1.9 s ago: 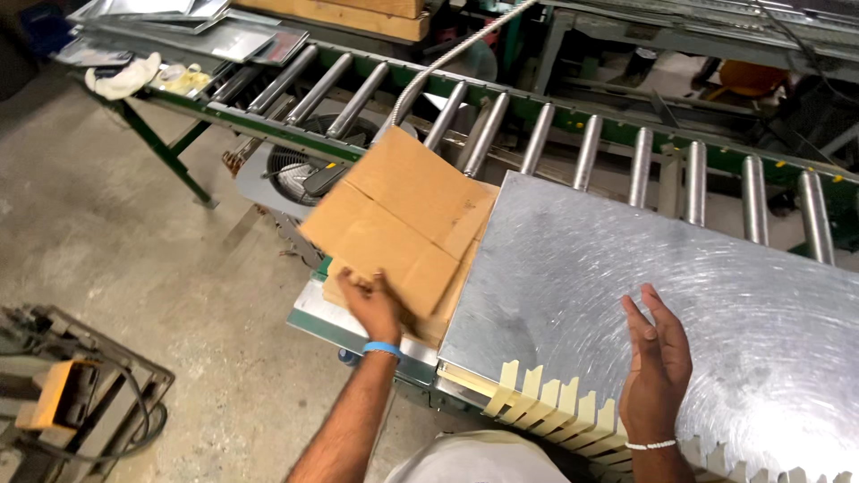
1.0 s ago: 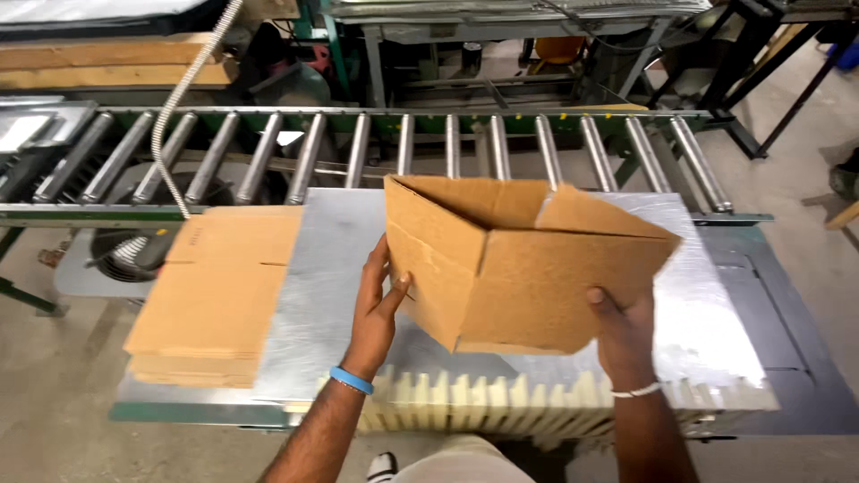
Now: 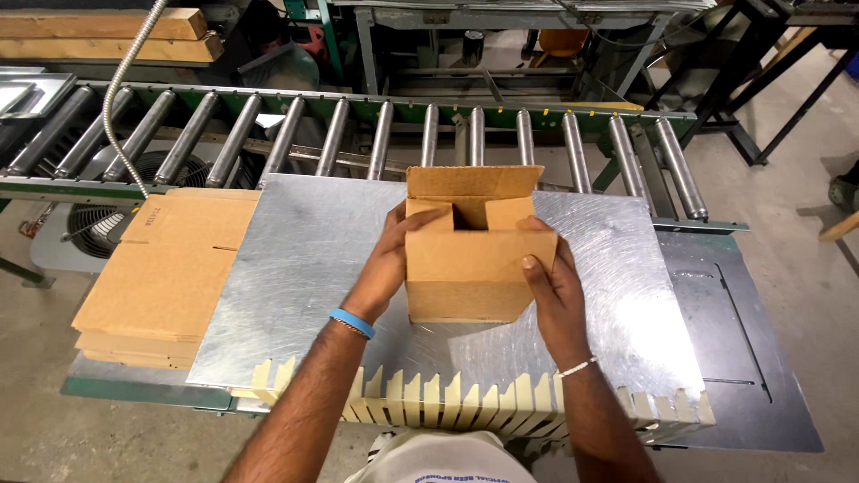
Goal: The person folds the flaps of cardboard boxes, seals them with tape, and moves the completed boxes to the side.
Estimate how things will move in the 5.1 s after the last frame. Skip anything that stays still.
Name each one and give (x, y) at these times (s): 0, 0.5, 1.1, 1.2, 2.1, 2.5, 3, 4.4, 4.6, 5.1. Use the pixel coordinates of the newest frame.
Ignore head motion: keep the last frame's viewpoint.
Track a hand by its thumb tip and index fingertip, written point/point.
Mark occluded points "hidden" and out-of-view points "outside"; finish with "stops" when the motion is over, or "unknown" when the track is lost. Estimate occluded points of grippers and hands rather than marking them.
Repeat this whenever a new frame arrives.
small brown cardboard box: (472, 248) (466, 256) (434, 252) (428, 252) (422, 249) (424, 250) (422, 250) (426, 251) (429, 251) (422, 246)
strip of masking tape: (260, 380) (260, 380) (260, 380) (260, 380) (260, 380) (260, 380) (264, 390) (86, 451) (26, 419) (159, 427)
left hand: (418, 250)/(444, 206) (432, 229)/(434, 203) (419, 268)/(421, 219) (417, 270)/(418, 219) (288, 447)/(288, 430) (299, 422)/(297, 420) (297, 418)/(297, 418) (121, 457)/(115, 474) (84, 434)/(71, 449) (349, 396)/(335, 389)
right hand: (527, 258)/(523, 229) (506, 256)/(546, 194) (469, 248)/(467, 210) (473, 249)/(468, 215) (451, 244)/(462, 215) (454, 244)/(464, 216) (450, 244)/(460, 214) (450, 247)/(445, 218) (454, 246)/(449, 217) (447, 228)/(439, 242)

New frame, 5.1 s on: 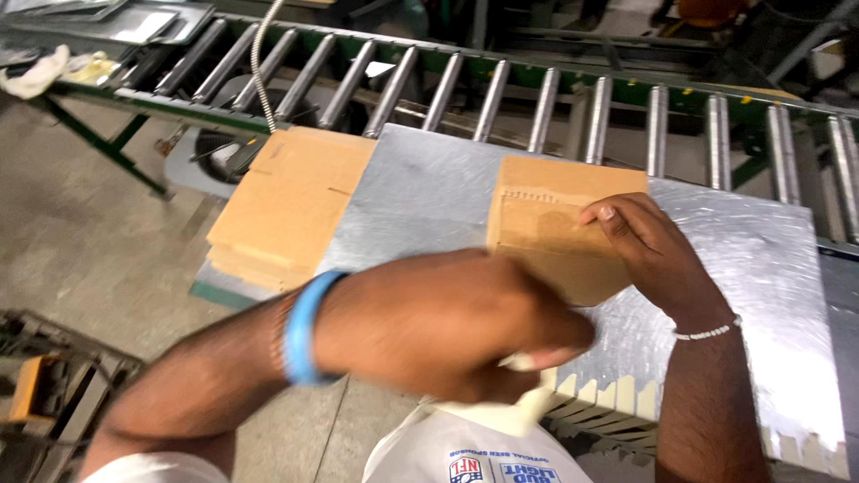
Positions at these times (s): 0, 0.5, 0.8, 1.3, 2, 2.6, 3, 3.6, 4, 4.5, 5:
strip of masking tape: (521, 407) (571, 219) (558, 213) (556, 201) (561, 199) (561, 199) (563, 197) (567, 195) (568, 193) (569, 195) (572, 201)
left hand: (522, 375)/(520, 367) (534, 174)/(514, 159) (506, 185)/(497, 161) (492, 184)/(474, 174) (493, 185)/(469, 188) (486, 187)/(474, 196) (482, 184)/(463, 193) (490, 184)/(473, 189) (487, 179)/(487, 158) (539, 219)/(537, 165) (532, 216)/(537, 160)
right hand: (603, 211)/(582, 223) (595, 248)/(589, 244) (610, 230)/(590, 231) (624, 204)/(607, 214) (636, 191)/(641, 215) (636, 187)/(636, 206) (638, 182)/(636, 200) (642, 180)/(636, 190) (642, 181)/(643, 202) (636, 194)/(637, 209) (647, 207)/(650, 216)

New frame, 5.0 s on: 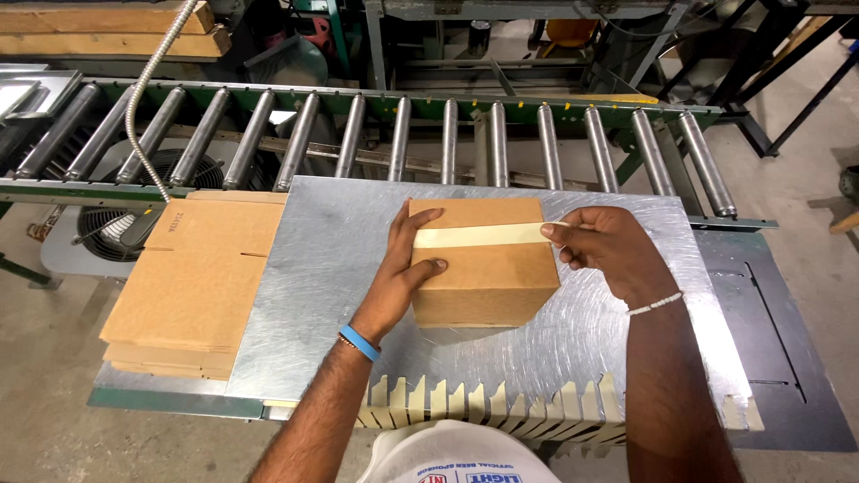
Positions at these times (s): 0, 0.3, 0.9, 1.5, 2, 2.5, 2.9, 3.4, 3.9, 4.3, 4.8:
strip of masking tape: (483, 235) (484, 234) (487, 238) (483, 238) (472, 239) (480, 240) (479, 238) (462, 241) (481, 239) stops
left hand: (445, 263)/(441, 206) (441, 265)/(439, 207) (448, 264)/(443, 207) (446, 268)/(432, 202) (574, 291)/(554, 234) (443, 267)/(433, 219) (541, 302)/(516, 242) (585, 297)/(539, 232) (542, 281)/(501, 230) (499, 276)/(464, 228) (458, 274)/(430, 230)
right hand: (548, 231)/(553, 238) (557, 223)/(560, 234) (558, 227)/(568, 240) (551, 234)/(550, 248) (551, 242)/(547, 251) stops

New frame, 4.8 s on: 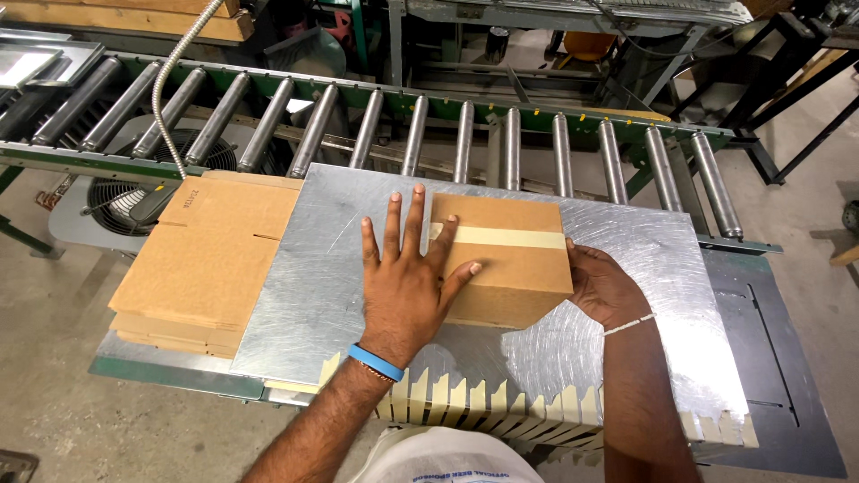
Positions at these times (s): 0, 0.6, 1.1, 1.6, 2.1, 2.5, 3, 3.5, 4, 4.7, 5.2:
small brown cardboard box: (498, 259) (499, 259) (487, 254) (491, 260) (501, 258) (492, 268) (510, 282) (509, 259) (508, 253) stops
strip of masking tape: (499, 236) (500, 236) (490, 228) (496, 233) (496, 303) (488, 322) (502, 279) (477, 243) (467, 232) (500, 225) (502, 225)
left hand: (481, 263)/(454, 219) (476, 259)/(441, 218) (457, 272)/(405, 234) (453, 268)/(429, 218) (425, 289)/(424, 280) (456, 313)/(440, 267) (439, 280)/(438, 260) (439, 246)/(440, 244) (422, 224)/(425, 228) (440, 215)/(431, 203) (433, 218)/(426, 205)
right hand: (571, 246)/(556, 251) (570, 244)/(555, 250) (550, 267)/(541, 274) (592, 274)/(558, 236) (611, 304)/(606, 248) (538, 315)/(573, 290) (550, 256)/(564, 221) (455, 278)/(479, 218) (440, 291)/(467, 218) stops

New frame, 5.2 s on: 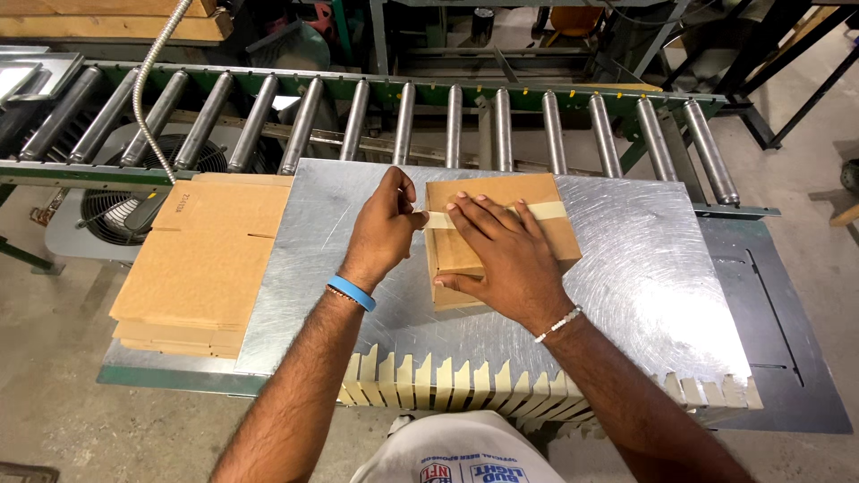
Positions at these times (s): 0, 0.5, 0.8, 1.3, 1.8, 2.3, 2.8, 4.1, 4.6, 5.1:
small brown cardboard box: (498, 239) (499, 240) (498, 238) (499, 240) (499, 239) (507, 238) (516, 227) (478, 257) (474, 245) (473, 242)
strip of masking tape: (490, 216) (490, 217) (489, 217) (491, 215) (495, 213) (507, 211) hidden hidden hidden hidden
left hand: (420, 214)/(412, 201) (420, 218)/(411, 205) (423, 223)/(412, 214) (422, 225)/(421, 217) (429, 205)/(426, 220) (409, 225)/(424, 236) (392, 253)/(425, 239) (453, 259)/(410, 208) (444, 239)/(445, 215) (442, 239)/(443, 213)
right hand: (437, 283)/(449, 210) (438, 283)/(439, 216) (438, 281)/(432, 219) (437, 282)/(432, 219) (437, 283)/(441, 204) (623, 196)/(626, 196) (671, 269)/(614, 240) (501, 275)/(541, 206) (500, 256)/(503, 228) (501, 252)/(498, 226)

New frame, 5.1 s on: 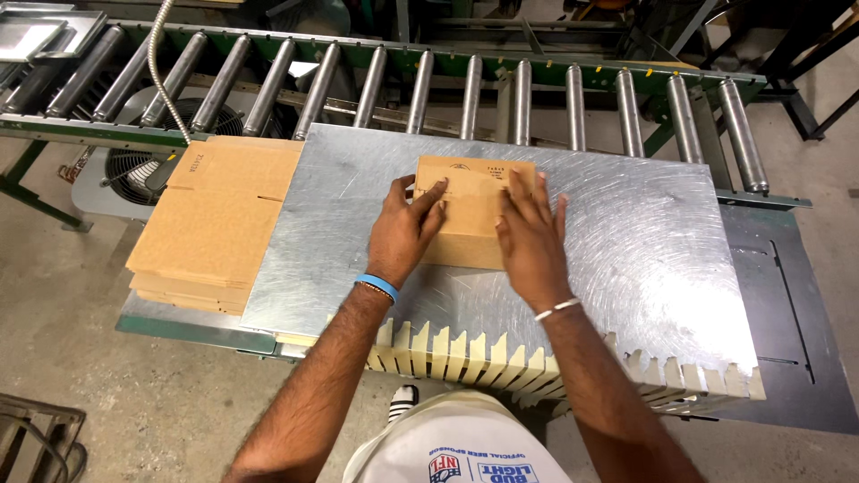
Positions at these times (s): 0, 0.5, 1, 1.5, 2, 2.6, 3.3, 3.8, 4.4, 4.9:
strip of masking tape: (332, 331) (332, 331) (332, 331) (332, 331) (332, 331) (336, 339) (335, 355) (332, 387) (327, 396) (316, 444)
left hand: (440, 206)/(443, 180) (381, 218)/(385, 194) (337, 374)/(333, 367) (322, 363)/(323, 355) (339, 313)/(347, 302) (336, 310)/(341, 302) (304, 345)/(313, 338) (310, 403)/(318, 399) (279, 449)/(297, 444) (291, 435)/(303, 435)
right hand: (499, 222)/(499, 196) (481, 228)/(465, 192) (480, 224)/(464, 190) (486, 224)/(468, 195) (483, 223)/(463, 195) (485, 221)/(464, 195) (487, 222)/(466, 194) (488, 224)/(468, 196) stops

